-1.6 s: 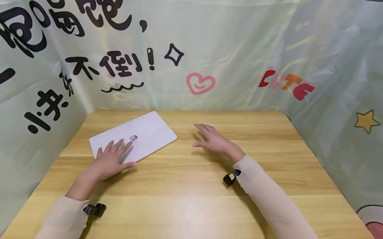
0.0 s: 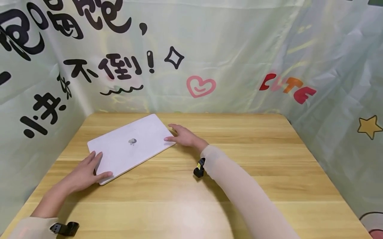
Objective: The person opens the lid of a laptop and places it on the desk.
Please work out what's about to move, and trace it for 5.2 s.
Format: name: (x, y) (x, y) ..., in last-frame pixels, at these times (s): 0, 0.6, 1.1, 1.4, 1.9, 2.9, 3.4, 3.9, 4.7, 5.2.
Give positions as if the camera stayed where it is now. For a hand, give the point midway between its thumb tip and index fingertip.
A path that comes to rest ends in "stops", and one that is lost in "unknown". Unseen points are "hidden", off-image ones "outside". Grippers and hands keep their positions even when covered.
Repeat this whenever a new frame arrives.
silver laptop: (133, 142) (132, 142) (133, 142) (133, 143) (135, 145) (145, 149) (152, 152) (159, 154) (177, 156) (189, 157)
right hand: (169, 131) (163, 137) (159, 144) (159, 145) (161, 149) (172, 155) (182, 159) (189, 163) (206, 169) (219, 173)

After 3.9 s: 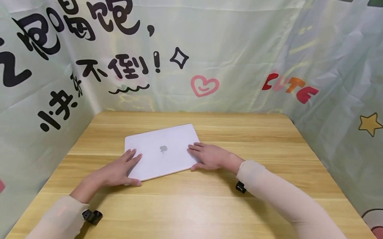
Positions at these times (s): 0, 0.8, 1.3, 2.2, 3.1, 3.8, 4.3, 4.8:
silver laptop: (163, 150) (181, 152) (192, 153) (200, 155) stops
right hand: (192, 159) (209, 165) (221, 169) (229, 171) (206, 164) (203, 170) (201, 175) (199, 176)

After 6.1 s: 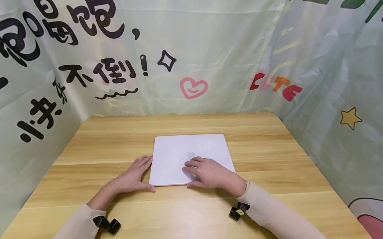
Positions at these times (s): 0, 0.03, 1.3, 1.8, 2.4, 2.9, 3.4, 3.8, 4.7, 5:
right hand: (188, 179) (188, 179) (189, 174) (192, 172) (191, 165) (193, 161) (193, 157) (193, 153) (194, 137) (194, 133)

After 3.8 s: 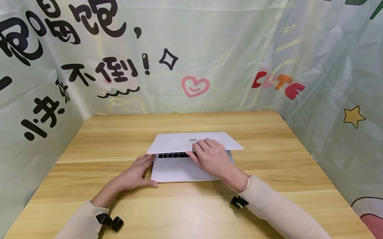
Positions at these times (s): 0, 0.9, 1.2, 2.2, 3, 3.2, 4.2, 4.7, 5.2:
silver laptop: (193, 154) (192, 154) (193, 154) (193, 149) (194, 143) (194, 143) (193, 139) stops
right hand: (195, 151) (195, 136) (195, 131) (196, 115) (194, 105) (194, 102) (192, 90) stops

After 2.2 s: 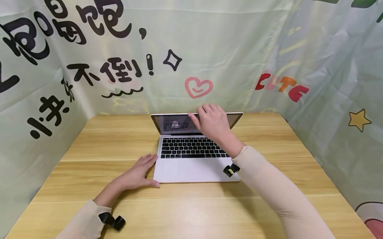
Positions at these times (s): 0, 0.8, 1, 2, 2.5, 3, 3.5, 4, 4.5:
silver laptop: (196, 149) (196, 144) (197, 143) (196, 140) stops
right hand: (199, 116) (197, 106) (197, 103) (196, 91) (195, 89) (195, 88) (195, 89) (196, 89) (199, 90)

